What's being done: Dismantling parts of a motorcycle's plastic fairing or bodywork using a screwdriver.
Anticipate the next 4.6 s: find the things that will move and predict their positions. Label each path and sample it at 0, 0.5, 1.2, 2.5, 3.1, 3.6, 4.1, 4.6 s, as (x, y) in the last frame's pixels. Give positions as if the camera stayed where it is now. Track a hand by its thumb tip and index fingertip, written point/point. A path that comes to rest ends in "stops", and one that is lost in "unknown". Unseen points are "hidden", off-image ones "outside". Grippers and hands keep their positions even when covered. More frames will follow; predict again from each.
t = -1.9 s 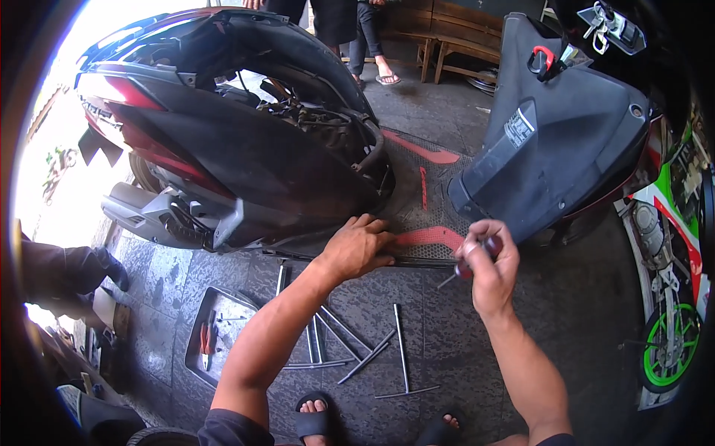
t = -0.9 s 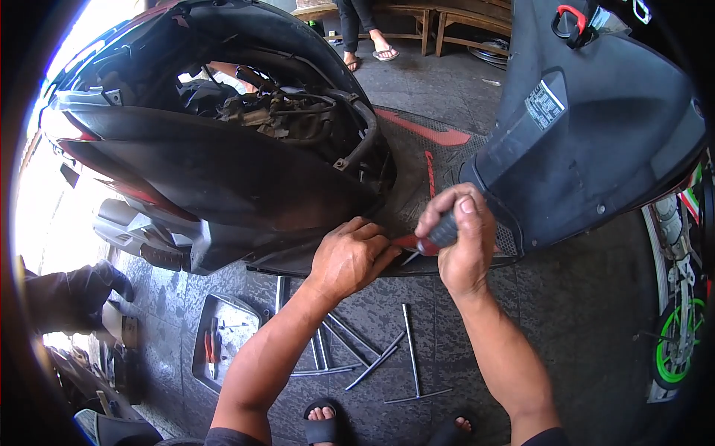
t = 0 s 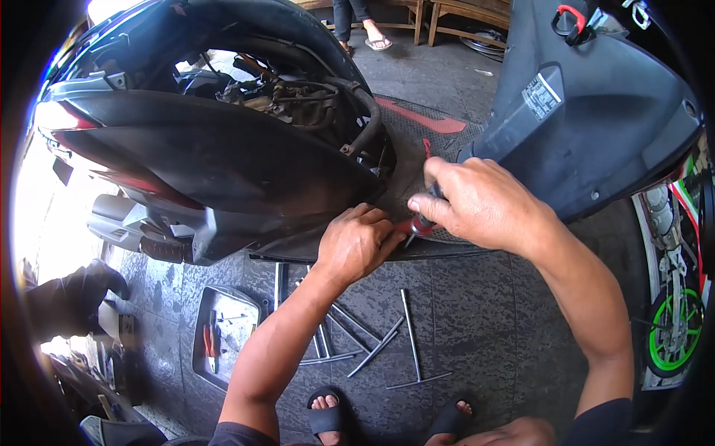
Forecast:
red and black screwdriver: (422, 222) (421, 265) hidden (414, 232) (418, 228) (416, 234) (413, 252) (427, 250)
left hand: (397, 236)/(389, 229) (403, 235)/(393, 228) (399, 229)/(390, 218) (395, 232)/(382, 230) (393, 234)/(385, 228) (392, 233)/(382, 227) (392, 235)/(375, 241) (385, 253)/(389, 241)
right hand: (426, 199)/(447, 190) (432, 232)/(434, 207) (441, 218)/(443, 190) (424, 218)/(436, 195) (417, 223)/(423, 198) (426, 215)/(432, 195) (409, 221)/(420, 198) (407, 221)/(420, 196)

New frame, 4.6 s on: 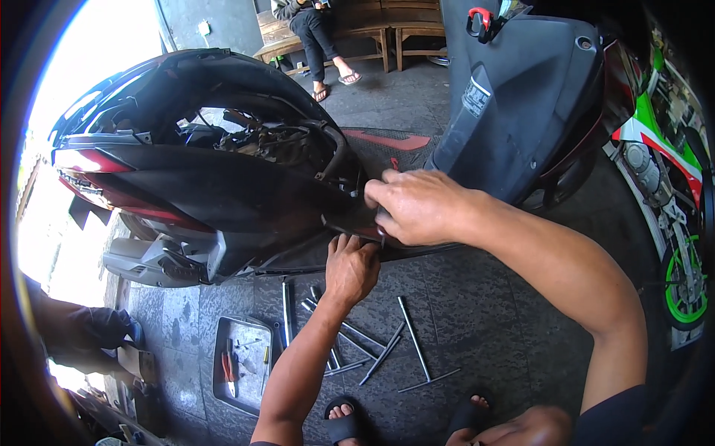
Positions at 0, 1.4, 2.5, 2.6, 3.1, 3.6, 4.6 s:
red and black screwdriver: (382, 230) hidden (415, 365) (412, 363) (399, 369) stops
long black plastic fairing panel: (366, 264) (366, 264) (366, 264) (366, 264) (347, 260) (355, 271) (363, 282)
left hand: (372, 257)/(374, 246) (380, 253)/(378, 244) (264, 346)/(253, 346) (271, 324)/(266, 322) (278, 268)/(274, 269) (282, 287)/(277, 287) (292, 298)/(271, 282)
right hand: (375, 218)/(385, 198) (405, 234)/(397, 227) (415, 351)/(416, 338) (409, 354)/(412, 337) (401, 370)/(401, 361) outside/(350, 440) (380, 265)/(378, 256)

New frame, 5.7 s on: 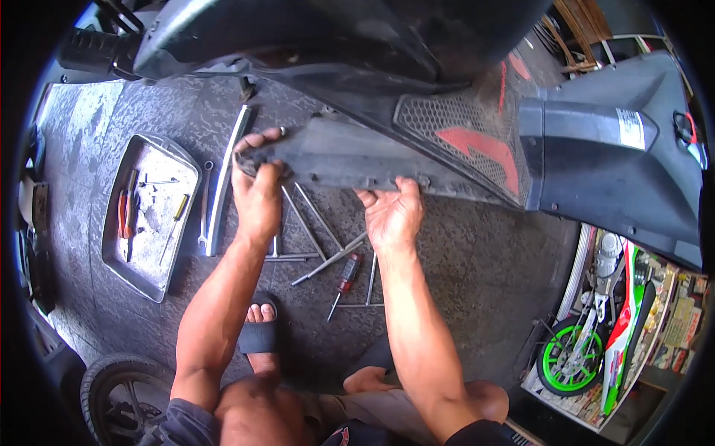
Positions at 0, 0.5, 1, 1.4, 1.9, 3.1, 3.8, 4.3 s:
red and black screwdriver: (345, 281) (345, 281) (345, 281) (345, 281) (345, 281) (345, 281) (374, 272) (392, 264)
long black plastic fairing panel: (352, 162) (360, 149) (368, 151) (366, 153) (365, 150) (347, 151) stops
long steel T-handle socket wrenches: (372, 277) (372, 277) (372, 277) (372, 277) (372, 277) (364, 247) (372, 244) (386, 232)
left hand: (273, 156)/(264, 131) (286, 150)/(273, 124) (290, 148)/(277, 122) (280, 144)/(270, 122) (293, 145)/(283, 126) (253, 211)/(249, 206) (274, 235)/(269, 230) (239, 222)/(213, 203)
right hand: (404, 178)/(398, 159) (491, 192)/(480, 177) (485, 185)/(481, 171) (478, 189)/(467, 181) (482, 185)/(469, 180) (365, 276)/(377, 270) (369, 276)/(388, 267) (385, 264)/(389, 261)

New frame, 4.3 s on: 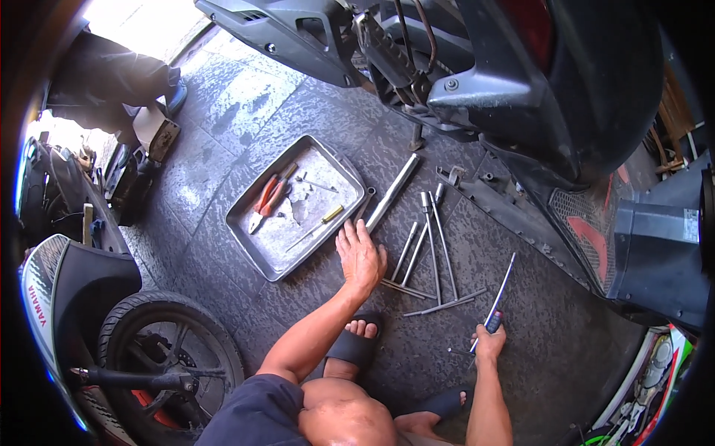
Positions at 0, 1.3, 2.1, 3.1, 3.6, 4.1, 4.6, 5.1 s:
red and black screwdriver: (492, 323) (468, 299) (478, 312) (370, 255) (322, 233) (301, 224) (295, 220) (296, 215)
long steel T-handle socket wrenches: (500, 292) (461, 275) (478, 277) (364, 217) (328, 203) (317, 197) (319, 204) (324, 198)
short steel T-handle socket wrenches: (409, 254) (429, 247) (351, 226) (309, 195) (294, 204) (285, 208) (296, 201) (305, 202)
shiny metal pipe: (392, 193) (434, 222) (346, 202) (288, 172) (276, 170) (265, 167) (263, 175) (263, 175)
steel combination spanner: (364, 205) (424, 234) (351, 212) hidden hidden hidden (274, 190) (274, 190)
left hand: (379, 248)/(363, 223) (400, 254)/(399, 251) (323, 256)/(315, 244) (283, 226)/(277, 214) (277, 222)/(273, 211) (274, 212)/(267, 204) (292, 234)/(284, 231) (300, 238)/(286, 243)
right hand: (481, 325)/(485, 324) (457, 305)/(472, 293) (463, 312)/(473, 302) (357, 262)/(370, 251) (303, 240)/(328, 226) (294, 237)/(307, 222) (298, 236)/(297, 228) (296, 228)/(297, 224)

